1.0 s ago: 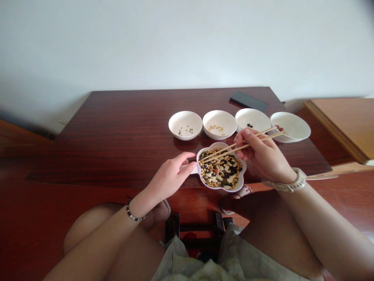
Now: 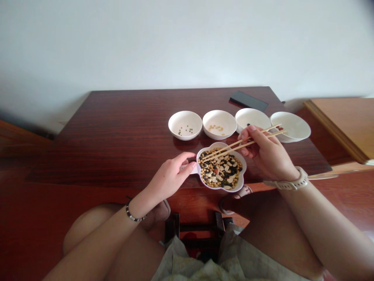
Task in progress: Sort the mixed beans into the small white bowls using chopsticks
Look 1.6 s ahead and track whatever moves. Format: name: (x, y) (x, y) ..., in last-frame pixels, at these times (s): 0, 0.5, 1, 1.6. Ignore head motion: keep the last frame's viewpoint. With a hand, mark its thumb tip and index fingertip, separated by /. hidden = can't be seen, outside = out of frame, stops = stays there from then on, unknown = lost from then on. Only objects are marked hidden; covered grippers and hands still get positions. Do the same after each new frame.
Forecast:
pair of wooden chopsticks: (243, 144) (249, 143) (246, 143) (255, 146)
right hand: (249, 126)/(245, 140) (251, 127)/(247, 140) (251, 126)/(248, 138) (257, 131)/(253, 141)

